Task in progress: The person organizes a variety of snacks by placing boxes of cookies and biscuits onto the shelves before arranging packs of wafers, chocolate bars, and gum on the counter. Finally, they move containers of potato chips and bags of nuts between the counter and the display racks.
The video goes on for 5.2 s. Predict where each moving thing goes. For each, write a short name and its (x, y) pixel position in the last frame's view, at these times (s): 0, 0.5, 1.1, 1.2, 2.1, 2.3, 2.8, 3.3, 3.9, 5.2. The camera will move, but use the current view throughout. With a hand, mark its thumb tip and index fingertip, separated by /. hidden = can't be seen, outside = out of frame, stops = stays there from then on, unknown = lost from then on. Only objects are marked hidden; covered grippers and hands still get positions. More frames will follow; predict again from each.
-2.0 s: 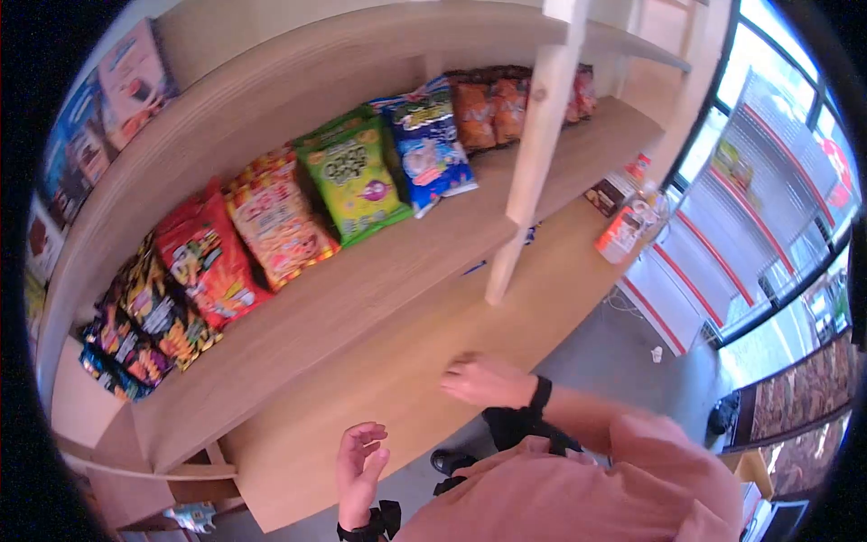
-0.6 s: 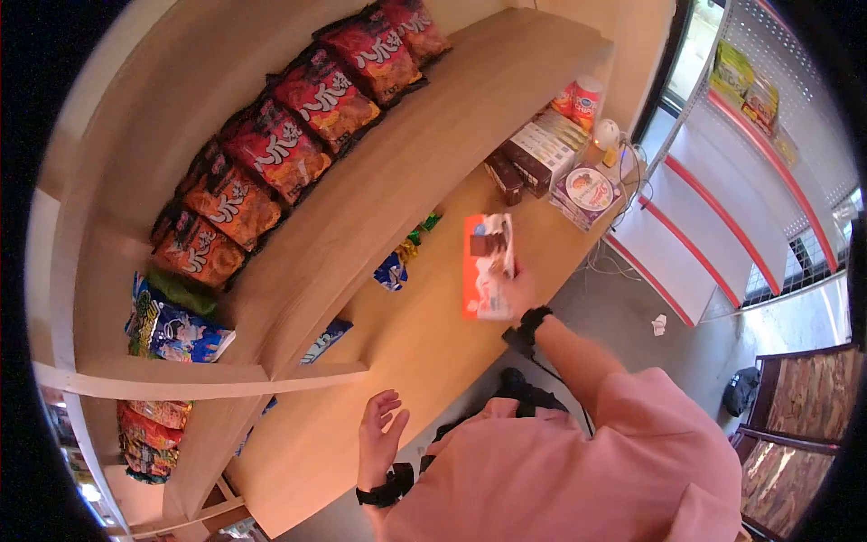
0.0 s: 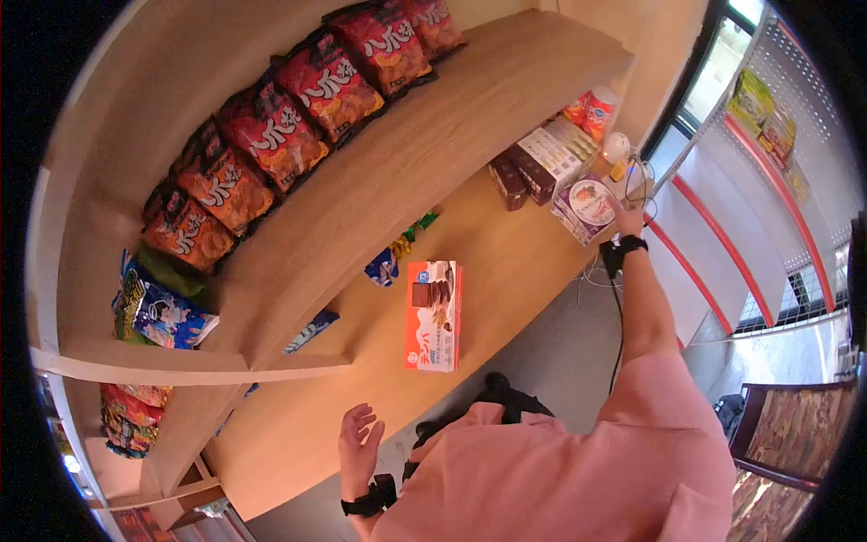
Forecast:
purple Danisa cookie boxes: (588, 207) (553, 263) (507, 295) (464, 332) (215, 465) (195, 483) (164, 515) hidden hidden (46, 326)
left hand: (380, 424)/(367, 409) (400, 409)/(385, 393) (416, 382)/(391, 346) (412, 381)/(371, 333) (212, 505)/(186, 476) (192, 530)/(165, 494) outside/(151, 522) (176, 479)/(155, 469) (188, 465)/(165, 456) (194, 455)/(176, 448)
right hand: (611, 200)/(630, 204) (571, 266)/(582, 258) (530, 290)/(535, 268) (482, 325)/(479, 292) (217, 489)/(187, 432) (212, 509)/(171, 447) outside/(116, 499) unknown

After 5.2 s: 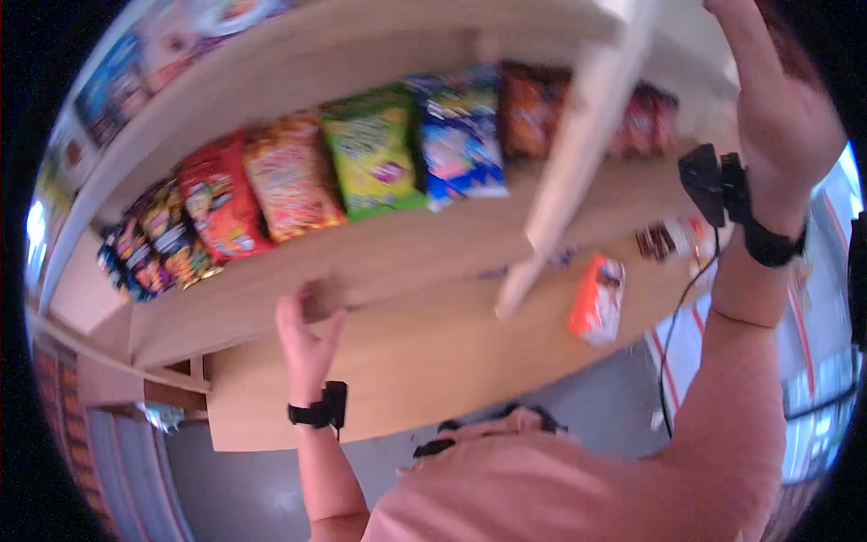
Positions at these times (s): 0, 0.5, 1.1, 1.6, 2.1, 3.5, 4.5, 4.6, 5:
stack of orange and white biscuit boxes: (597, 299) (597, 299) (604, 297) (588, 335) (584, 346) (525, 351) (507, 300) (495, 261) outside
left hand: (339, 313)/(310, 289) (554, 349)/(555, 331) (600, 325)/(572, 312) (569, 368)/(550, 348) (582, 373)/(557, 367) (518, 379)/(487, 343) (461, 427)/(386, 449) (415, 444)/(205, 479) (313, 291)/(294, 280)
right hand: (694, 56)/(701, 9) (622, 329)/(622, 331) (606, 322)/(598, 325) (592, 365)/(586, 366) (585, 367)/(571, 370) (558, 365)/(550, 320) (605, 323)/(602, 285) (647, 300)/(714, 224) unknown

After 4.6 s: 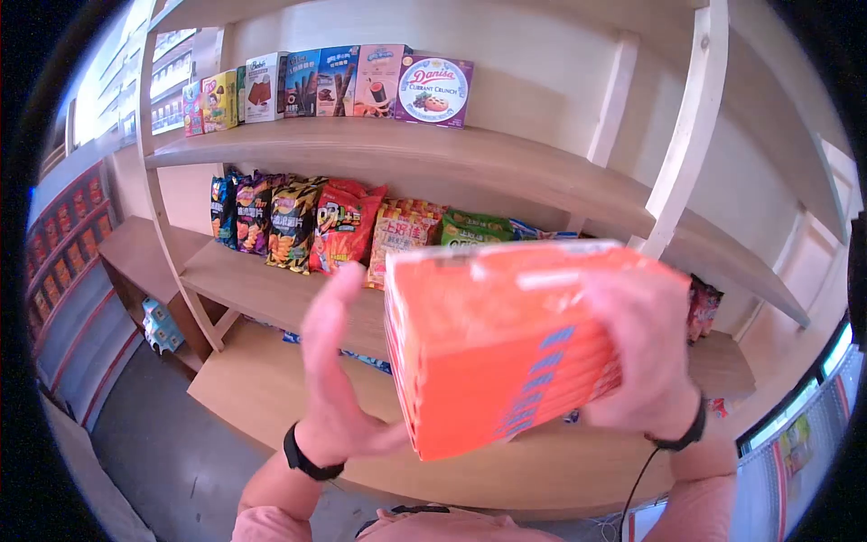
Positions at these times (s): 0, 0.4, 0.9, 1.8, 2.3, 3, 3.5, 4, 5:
stack of orange and white biscuit boxes: (522, 346) (563, 70) (554, 119) (537, 123) (535, 121) (512, 89) stops
left hand: (439, 403)/(376, 314) (384, 327)/(374, 313) (382, 326)/(372, 318) (386, 327)/(375, 320) (386, 326)/(377, 320) (389, 333)/(385, 330) (435, 432)/(430, 425) (492, 484)/(481, 471) (494, 498)/(473, 477)
right hand: (589, 362)/(588, 295) (576, 89)/(568, 13) (548, 117)/(536, 81) (543, 144)/(528, 96) (541, 139)/(532, 76) (511, 427)/(517, 425) (551, 485)/(554, 484) (575, 394)/(590, 377) (577, 390)/(588, 370)

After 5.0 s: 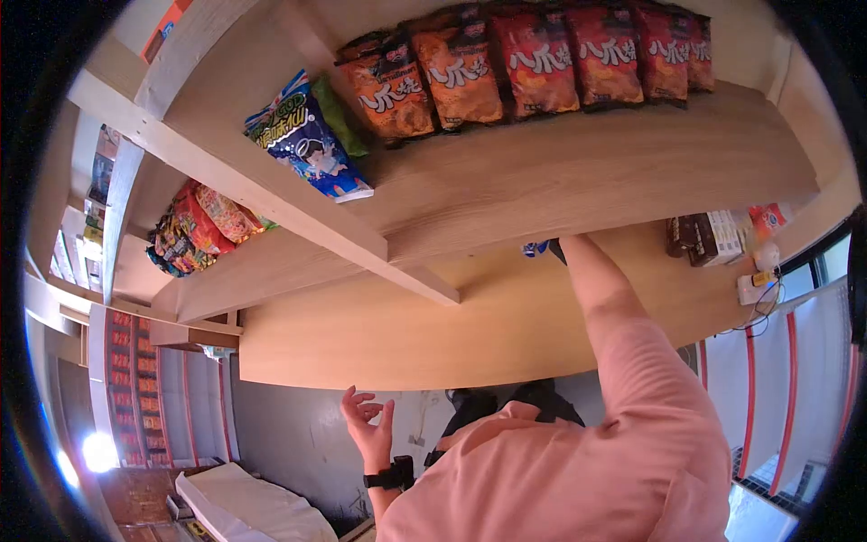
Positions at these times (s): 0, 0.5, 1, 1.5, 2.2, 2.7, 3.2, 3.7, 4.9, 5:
bunch of blue, yellow and green biscuit packs: (538, 249) (535, 267) (530, 294) (537, 292) (523, 301) stops
green biscuit pack: (592, 239) (592, 239) (592, 239) (594, 238) (558, 265) (562, 269) (569, 275) stops
dark brown cracker box: (676, 236) (676, 236) (676, 236) (676, 236) (676, 236) (676, 236) (676, 236) (686, 223) (614, 307) (613, 307)
dark brown cracker box: (699, 238) (699, 238) (699, 238) (699, 238) (699, 238) (699, 238) (699, 238) (699, 238) (677, 248) (676, 247)
left hand: (391, 405)/(355, 389) (406, 401)/(383, 385) (474, 371)/(459, 351) (524, 340)/(499, 318) (524, 327)/(504, 315) (526, 327)/(504, 317) (527, 332)/(497, 313) (485, 344)/(462, 340) (628, 338)/(633, 290) (628, 349)/(637, 286)
right hand: (509, 220)/(530, 181) (522, 253)/(555, 215) (524, 315)/(557, 263) (587, 249)/(603, 226) (569, 288)/(573, 271) (567, 289)/(575, 273) (573, 304)/(582, 290) (682, 228)/(715, 222) (667, 283)/(690, 250) (667, 280)/(689, 248)

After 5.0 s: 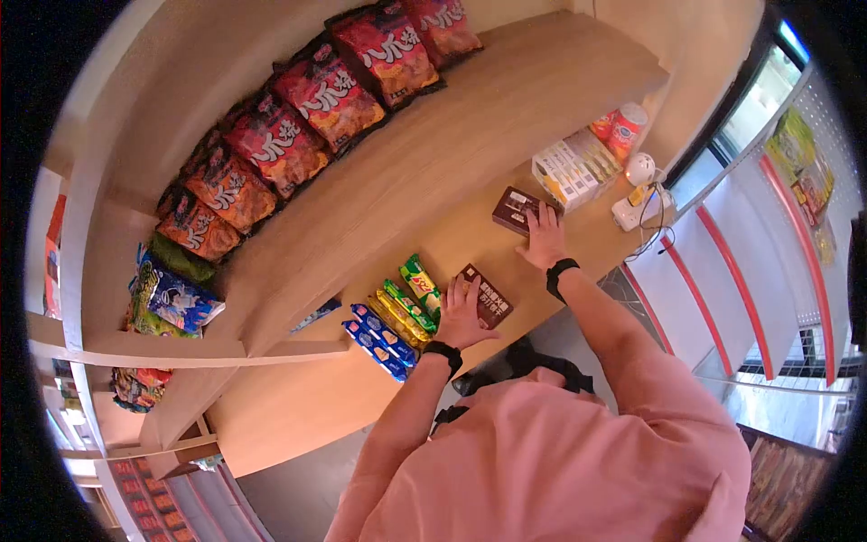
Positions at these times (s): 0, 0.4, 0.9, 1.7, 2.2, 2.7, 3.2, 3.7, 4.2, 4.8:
dark brown cracker box: (481, 297) (482, 296) (474, 292) (439, 339) (216, 431) (114, 296) (86, 216) (79, 173) (84, 150) (84, 150)
dark brown cracker box: (524, 211) (512, 230) (491, 277) (444, 308) (194, 359) hidden hidden hidden hidden hidden
left hand: (497, 336)/(478, 276) (495, 331)/(473, 269) (499, 325)/(457, 267) (436, 354)/(401, 309) (262, 449)/(166, 455) (288, 448)/(252, 446) (300, 442)/(269, 440) (312, 433)/(283, 430) (333, 416)/(315, 406) (398, 359)/(387, 342)
right hand: (521, 250)/(532, 208) (521, 254)/(528, 215) (495, 286)/(504, 264) (467, 347)/(435, 289) (225, 395)/(121, 377) unknown

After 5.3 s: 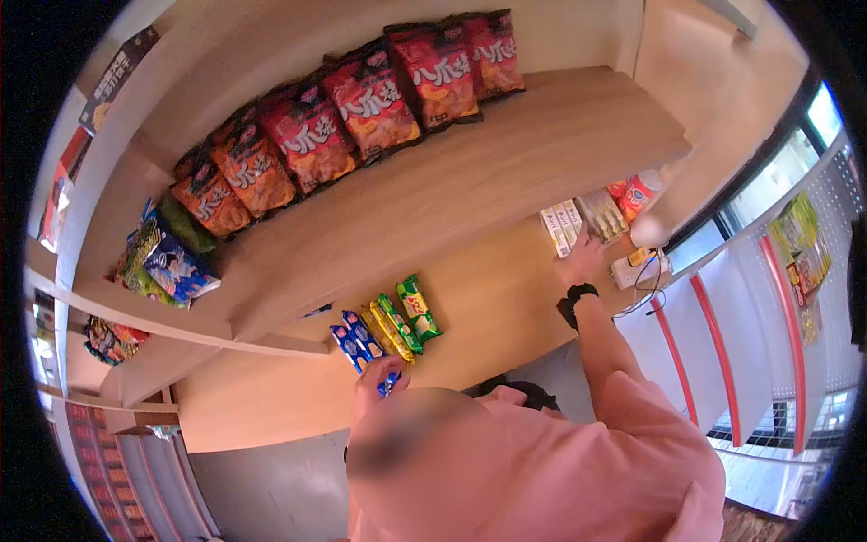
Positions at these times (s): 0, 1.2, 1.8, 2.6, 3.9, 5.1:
stack of white cracker boxes: (564, 226) (478, 343) (278, 390) (183, 5) (197, 2) hidden
left hand: (403, 381)/(396, 363) (464, 362)/(455, 322) (270, 456)/(137, 379) (92, 273)/(45, 256) (90, 250)/(52, 245) (100, 223)/(67, 218)
right hand: (558, 255)/(586, 223) (495, 362)/(486, 321) (378, 425)/(290, 325) unknown

